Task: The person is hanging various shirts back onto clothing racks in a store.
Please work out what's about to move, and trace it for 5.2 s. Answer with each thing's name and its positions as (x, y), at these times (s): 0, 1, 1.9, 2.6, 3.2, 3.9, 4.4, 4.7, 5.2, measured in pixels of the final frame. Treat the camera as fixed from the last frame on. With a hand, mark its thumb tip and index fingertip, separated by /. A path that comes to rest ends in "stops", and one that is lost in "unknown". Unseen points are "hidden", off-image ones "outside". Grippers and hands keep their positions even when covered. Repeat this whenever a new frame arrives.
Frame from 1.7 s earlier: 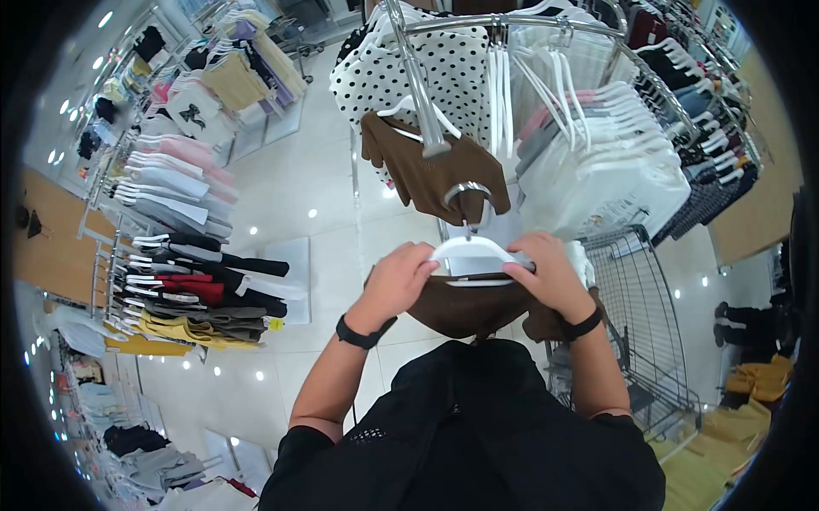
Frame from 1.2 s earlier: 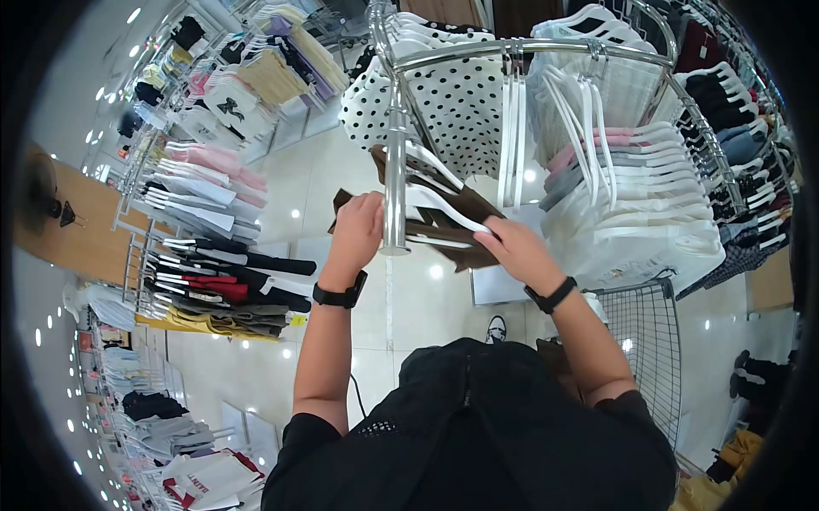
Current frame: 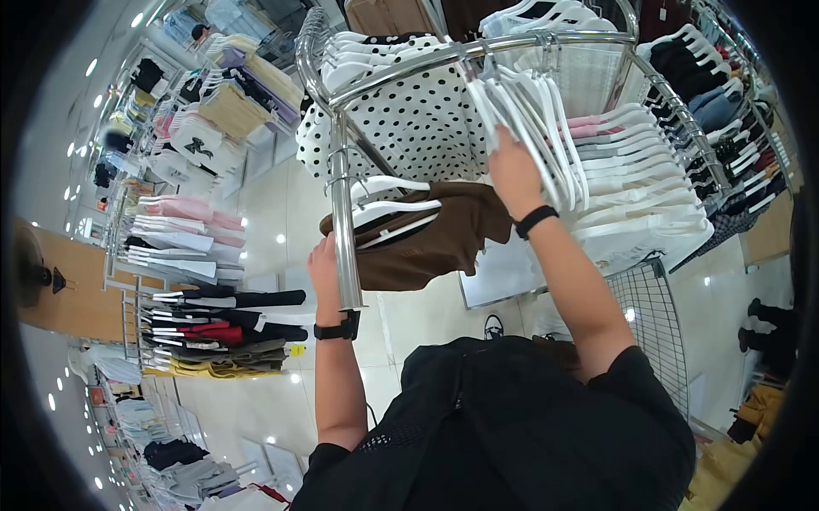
white plastic hanger: (377, 212) (385, 174) stops
gray T-shirt: hidden (534, 461) (599, 474) outside outside outside outside outside outside
white plastic hanger: (490, 115) (684, 410) (674, 459) (633, 438) (559, 447) (507, 435) (519, 449) (532, 455) (611, 430)
left hand: (348, 241)/(343, 231) (388, 403)/(388, 401) (585, 429)/(586, 417) outside (383, 471)/(388, 469) (378, 477)/(385, 471) (459, 493)/(460, 480) (473, 493)/(483, 491) outside
right hand: (501, 145)/(505, 119) (642, 450)/(626, 449) (645, 504)/(639, 504) (579, 508)/(588, 492) outside outside/(457, 509) outside outside (610, 482)/(613, 487)

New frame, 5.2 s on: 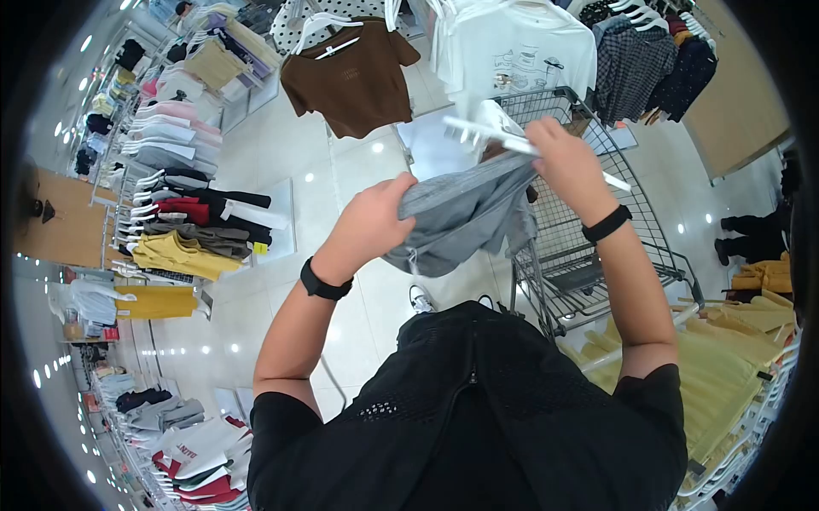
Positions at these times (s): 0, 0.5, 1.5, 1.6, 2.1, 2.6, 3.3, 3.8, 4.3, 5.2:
gray T-shirt: (463, 215) (403, 190) (332, 200) (336, 200) (309, 157) (307, 133) (373, 145) (341, 177) (367, 230) (380, 126)
white plastic hanger: (525, 143) (477, 116) (296, 129) (287, 141) (436, 44) (417, 18) (551, 20) (408, 111) (333, 105) (555, 38)
left hand: (409, 213)/(414, 183) (297, 195)/(308, 180) (329, 208)/(325, 188) (346, 196)/(345, 182) (245, 156)/(250, 148) (216, 118)/(217, 115) (221, 127)/(228, 110) (318, 103)/(316, 77) (335, 146)/(333, 108) (233, 99)/(233, 86)
right hand: (540, 157)/(536, 138) (517, 142)/(510, 124) (335, 144)/(325, 129) (327, 151)/(316, 136) (464, 58)/(452, 37) (463, 39)/(450, 17) (572, 55)/(566, 30) (411, 151)/(431, 110) (345, 166)/(351, 98) (560, 64)/(570, 45)

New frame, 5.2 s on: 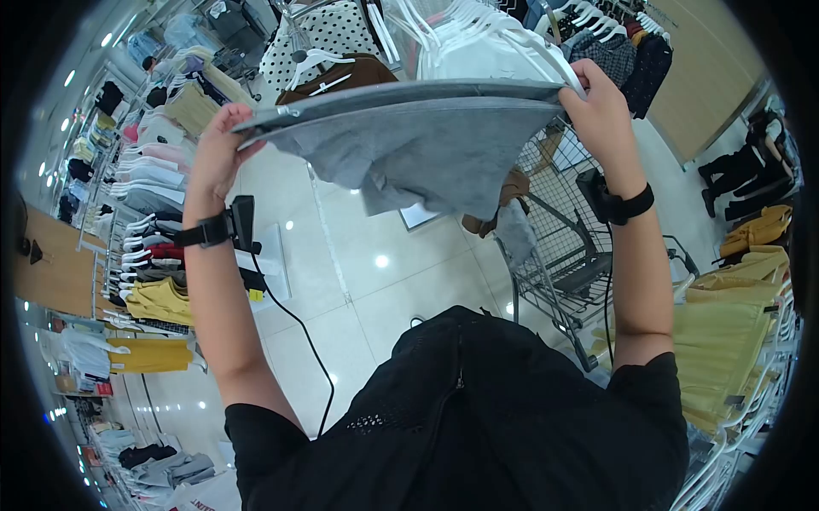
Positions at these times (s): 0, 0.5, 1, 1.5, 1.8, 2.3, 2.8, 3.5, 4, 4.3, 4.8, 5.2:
gray T-shirt: (416, 147) (419, 140) (450, 190) (440, 248) (430, 239) (394, 211) (380, 182) (413, 230) (427, 263) (402, 269) (357, 278) (352, 271)
white plastic hanger: (557, 64) (576, 38) (535, 109) (497, 156) (474, 184) (439, 152) (443, 109) (527, 185) (521, 98) (423, 230) (343, 269) (333, 261)
left hand: (252, 125)/(254, 112) (272, 74)/(274, 70) (424, 107)/(420, 123) (459, 189)/(452, 193) (421, 176)/(415, 183) (335, 192)/(345, 176) (277, 171)/(281, 164) (393, 167)/(399, 177) (405, 209)/(411, 217) (312, 242)/(312, 245) (321, 273)/(321, 264) (322, 269)/(323, 254)
right hand: (564, 85)/(567, 68) (580, 68)/(577, 50) (527, 141)/(540, 124) (451, 215)/(447, 182) (480, 205)/(487, 176) (454, 195)/(458, 159) (471, 129)/(467, 101) (533, 212)/(540, 187) (588, 151)/(545, 177) (478, 206)/(469, 226) (361, 269)/(385, 261) (344, 263)/(364, 256)

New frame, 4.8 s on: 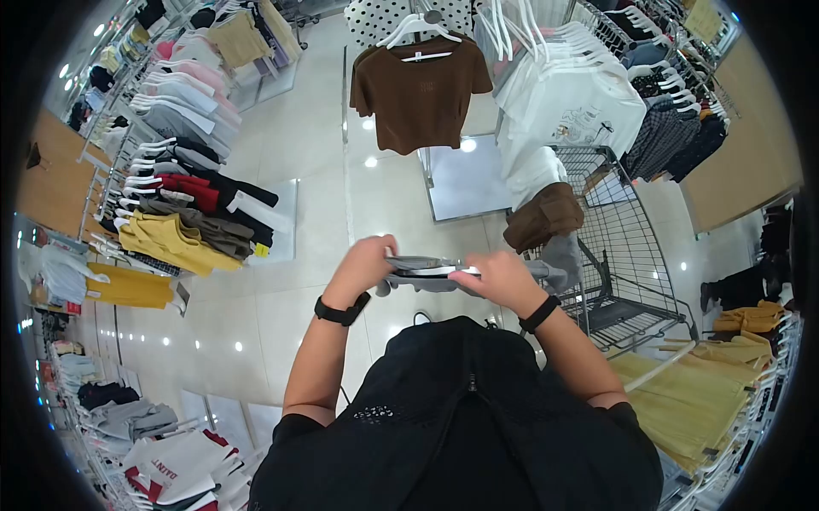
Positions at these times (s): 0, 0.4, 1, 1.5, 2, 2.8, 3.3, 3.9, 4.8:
gray T-shirt: (425, 275) (426, 267) (434, 205) (443, 103) (429, 89) (420, 103) stops
white plastic hanger: (435, 270) (424, 257) (437, 138) (445, 48) (426, 43) (418, 39) stops
white plastic hanger: hidden hidden hidden hidden hidden (509, 19) (526, 15) (533, 146) (646, 297)
left hand: (392, 262)/(393, 252) (397, 259)/(400, 242) (402, 166)/(397, 164) (403, 64)/(398, 64) (382, 71)/(370, 62) (376, 276)/(378, 279) (358, 281)/(361, 283) (345, 298)/(348, 298) (457, 283)/(457, 286)
right hand: (455, 274)/(474, 270) (434, 262)/(453, 258) (453, 136)/(463, 140) (494, 66)/(492, 57) (490, 57)/(489, 48) (511, 36)/(515, 34) (534, 28)/(540, 31) (527, 180)/(529, 179) (634, 298)/(631, 299)

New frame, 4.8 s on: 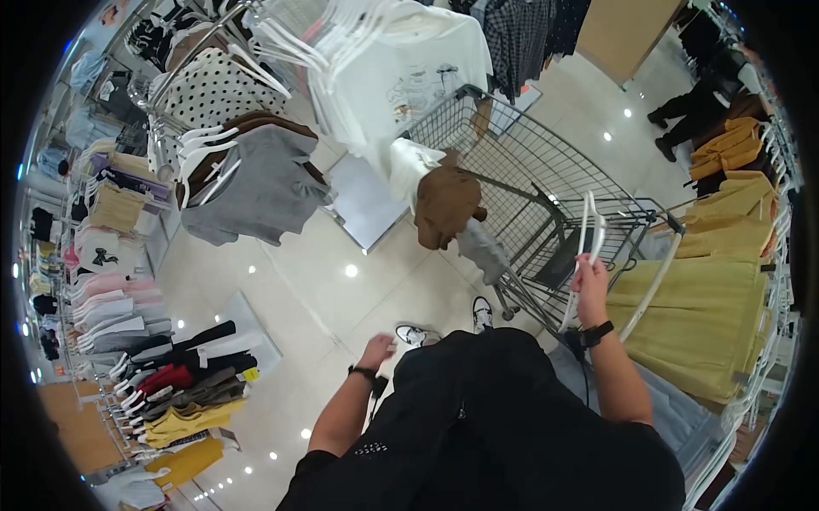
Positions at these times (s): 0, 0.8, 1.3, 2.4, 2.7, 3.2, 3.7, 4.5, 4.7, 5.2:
gray T-shirt: (482, 249) (525, 253) (465, 296) (245, 376) (276, 352) (308, 341) (397, 336) (367, 365) (361, 354) (339, 344)
white plastic hanger: (591, 243) (567, 268) (555, 155) (170, 471) (165, 448) (513, 181) (523, 244) (395, 295) (374, 263) (440, 174)
left hand: (397, 324)/(400, 325) (513, 246)/(518, 237) (397, 333)/(385, 330) (268, 405)/(270, 383) (311, 390)/(309, 381) (214, 386)/(213, 380) (304, 393)/(303, 389) (424, 416)/(383, 353) (428, 428)/(381, 377) (301, 409)/(275, 410)
right hand: (577, 253)/(573, 255) (556, 267)/(551, 252) (565, 216)/(560, 205) (159, 457)/(146, 429) (153, 431)/(135, 385) (449, 216)/(427, 179) (513, 283)/(502, 278) (418, 408)/(408, 342) (405, 352)/(401, 323) (452, 231)/(451, 206)

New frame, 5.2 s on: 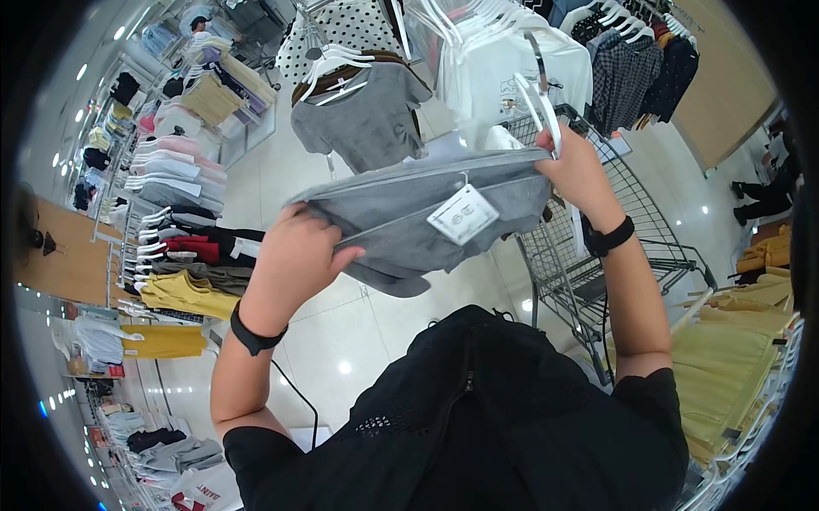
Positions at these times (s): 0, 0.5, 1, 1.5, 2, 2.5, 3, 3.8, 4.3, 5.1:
gray T-shirt: (416, 217) (425, 277) (427, 268) (385, 278) (363, 277) (347, 264) (354, 187) (333, 100) (341, 103) (343, 136)
white plastic hanger: (544, 115) (565, 180) (521, 124) (445, 248) (364, 263) (349, 240) (354, 144) (333, 88) (334, 88) (344, 93)
left hand: (355, 252)/(329, 245) (392, 269)/(372, 265) (406, 286)/(382, 280) (314, 282)/(298, 279) (346, 288)/(348, 273) (315, 262)/(315, 257) (312, 182)/(307, 181) (290, 110)/(286, 105) (293, 116)/(288, 105) (290, 151)/(285, 139)
right hand: (540, 156)/(544, 140) (545, 232)/(550, 211) (593, 158)/(523, 175) (496, 219)/(492, 239) (368, 268)/(387, 260) (377, 236)/(387, 226) (389, 146)/(395, 143) (363, 82)/(368, 80) (381, 80)/(379, 75) (407, 113)/(418, 99)

